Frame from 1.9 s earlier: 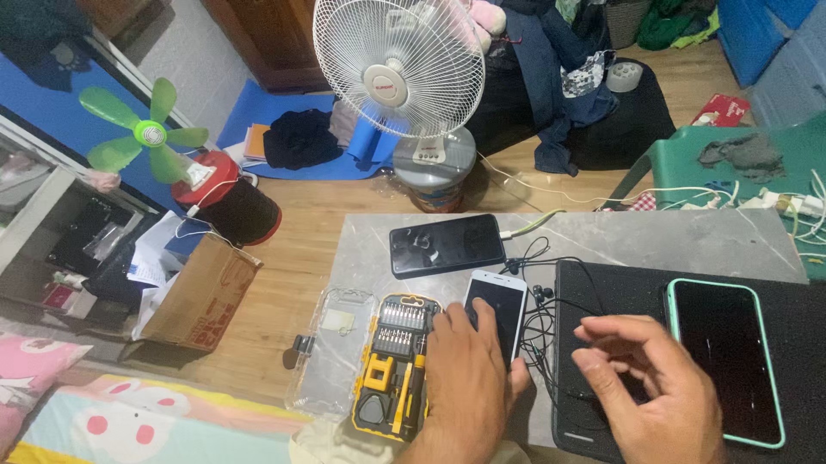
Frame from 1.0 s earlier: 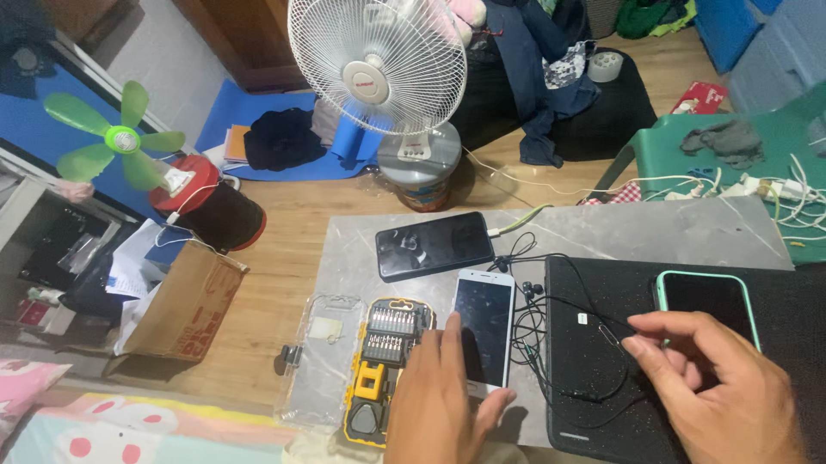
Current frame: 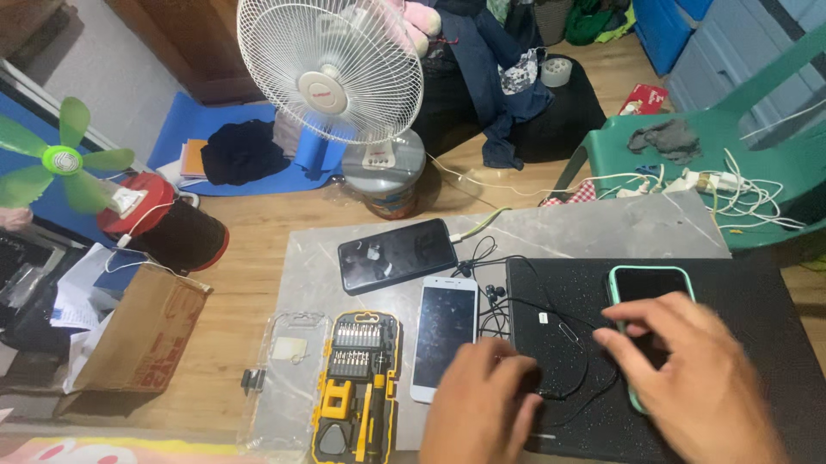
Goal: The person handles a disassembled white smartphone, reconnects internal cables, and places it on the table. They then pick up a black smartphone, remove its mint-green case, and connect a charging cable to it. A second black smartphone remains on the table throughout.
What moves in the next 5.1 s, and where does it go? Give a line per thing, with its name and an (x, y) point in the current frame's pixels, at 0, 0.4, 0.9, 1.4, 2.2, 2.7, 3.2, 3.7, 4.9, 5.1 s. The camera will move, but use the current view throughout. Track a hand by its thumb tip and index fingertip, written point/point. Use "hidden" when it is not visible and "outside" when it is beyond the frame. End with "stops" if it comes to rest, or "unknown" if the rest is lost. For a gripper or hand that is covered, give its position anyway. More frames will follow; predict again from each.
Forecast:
left hand: (534, 405)/(528, 369) (496, 375)/(498, 347) (450, 279)/(444, 218) (455, 271)/(432, 219) (450, 271)/(429, 216) (449, 269)/(429, 210) (448, 264)/(426, 211) (448, 265)/(430, 206) stops
right hand: (603, 341)/(615, 318) (557, 348)/(565, 341) (480, 271)/(478, 239) (466, 236)/(466, 227) (460, 241)/(463, 228) (456, 235)/(455, 222) (462, 232)/(462, 222) (484, 223)/(476, 211) (464, 235)/(450, 217) (466, 233)/(458, 217)

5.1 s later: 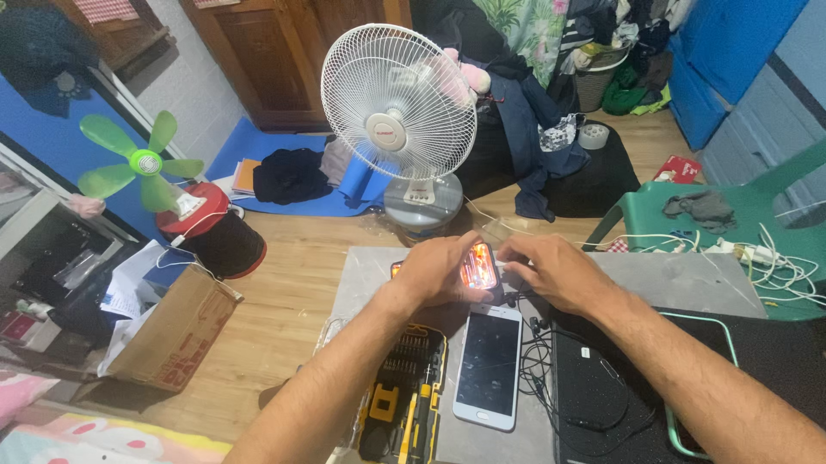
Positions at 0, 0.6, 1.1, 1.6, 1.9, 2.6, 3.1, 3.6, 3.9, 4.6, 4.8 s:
left hand: (489, 300)/(476, 243) (489, 300)/(474, 249) (489, 302)/(474, 247) (490, 305)/(474, 251) (488, 305)/(473, 250) (489, 308)/(455, 253) (490, 309)/(449, 260) (488, 307)/(452, 258) (488, 306)/(454, 254) (490, 361)/(470, 301) (494, 386)/(474, 329)
right hand: (507, 269)/(501, 254) (504, 268)/(500, 248) (504, 266)/(501, 247) (501, 269)/(497, 248) (501, 269)/(495, 243) (501, 269)/(498, 243) (502, 267)/(500, 244) (503, 267)/(499, 245) (501, 273)/(498, 248) (556, 380)/(561, 340) (543, 397)/(546, 360)

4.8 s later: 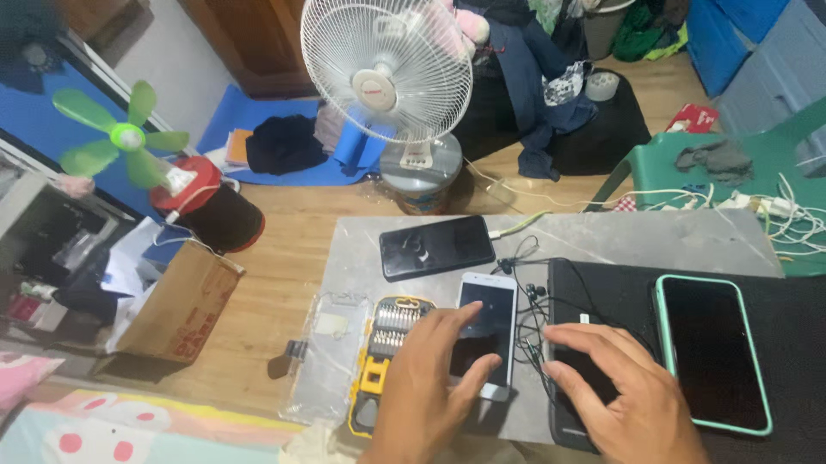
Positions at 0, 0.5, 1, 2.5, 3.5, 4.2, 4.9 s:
smartphone in mint-green case: (712, 353) (712, 353) (712, 353) (686, 352) (697, 329) (679, 333) (691, 323)
left hand: (495, 360)/(473, 301) (437, 364)/(428, 315) (434, 397)/(411, 348) (510, 415)/(500, 362) (494, 376)/(476, 324) (518, 375)/(466, 281) (504, 354)/(445, 265)
right hand: (547, 368)/(550, 330) (513, 383)/(512, 364) (512, 411)/(515, 378) (649, 375)/(706, 313) (670, 364)/(727, 306) (646, 365)/(701, 308) (522, 377)/(522, 333)

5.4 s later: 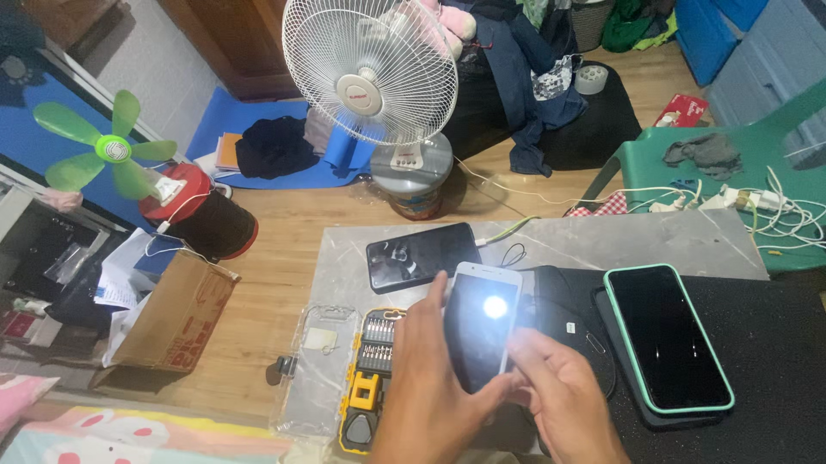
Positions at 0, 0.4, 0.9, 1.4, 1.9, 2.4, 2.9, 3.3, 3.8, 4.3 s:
white smartphone: (479, 331) (472, 345) (456, 330) (457, 338) (466, 343) (467, 343) (467, 348) (475, 349) stops
small metal SIM tray: (595, 344) (595, 344) (595, 344) (591, 340) (588, 337) (582, 334) (571, 325) hidden hidden hidden
left hand: (511, 380)/(433, 273) (432, 312)/(469, 314) (416, 300)/(445, 287) (418, 302)/(454, 296) (430, 307)/(462, 304) (434, 309)/(465, 302) (452, 319)/(467, 296) (489, 332)/(471, 281) (489, 344)/(477, 296) (493, 349)/(476, 299)
right hand: (519, 343)/(496, 341) (512, 338)/(482, 334) (595, 330)/(594, 310) (590, 350)/(587, 326) (587, 345)/(601, 331) (585, 337)/(599, 329) (577, 341)/(585, 338) (527, 358)/(519, 333) (526, 381)/(513, 334) (544, 361)/(527, 327)

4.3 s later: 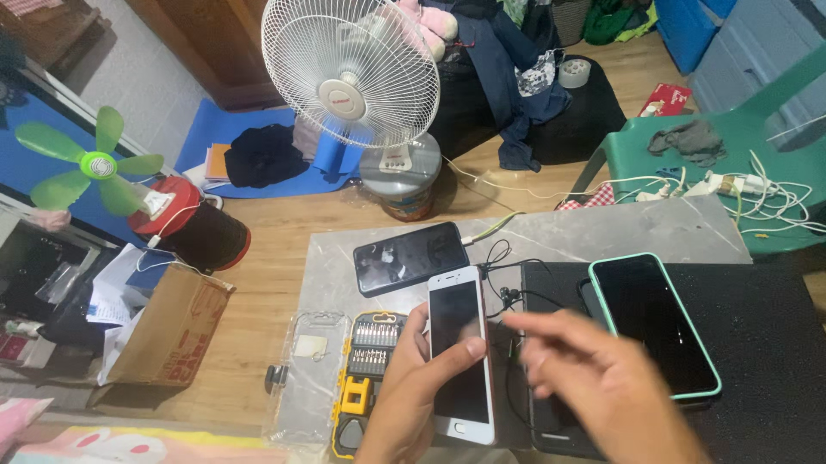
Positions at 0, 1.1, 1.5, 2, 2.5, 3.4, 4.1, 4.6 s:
white smartphone: (461, 353) (460, 355) (461, 355) (463, 356) (468, 365) (474, 375) (459, 354) (460, 357)
left hand: (477, 346)/(462, 298) (471, 336)/(454, 305) (472, 337)/(451, 307) (469, 335)/(452, 305) (469, 334)/(480, 317) (474, 352)/(491, 341) (453, 329)/(471, 320) (453, 329)/(471, 320)
right hand: (531, 356)/(514, 323) (558, 326)/(570, 319) (560, 327)/(575, 321) (546, 322)/(562, 328) (520, 335)/(524, 344) (525, 328)/(516, 320) (534, 303)/(526, 298) (529, 301)/(520, 305)

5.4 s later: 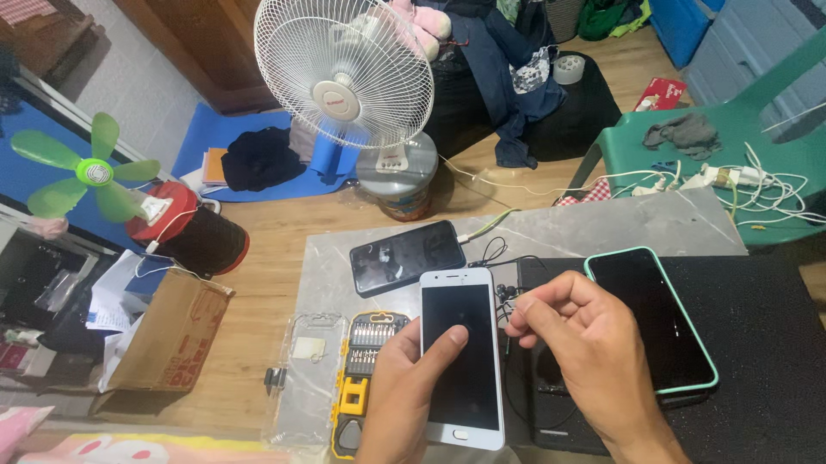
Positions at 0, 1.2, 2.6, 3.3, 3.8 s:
white smartphone: (462, 357) (478, 367) (472, 359) (477, 362) (481, 363)
small metal SIM tray: (507, 309) (532, 314) (514, 298) (519, 311) (519, 305)
left hand: (460, 332)/(469, 319) (476, 341)/(488, 325) (474, 335)/(478, 320) (483, 342)/(478, 324) (485, 340)/(480, 327)
right hand: (525, 301)/(520, 306) (505, 321)/(491, 310) (534, 300)/(520, 296) (524, 304)/(519, 296) (523, 303)/(519, 298)

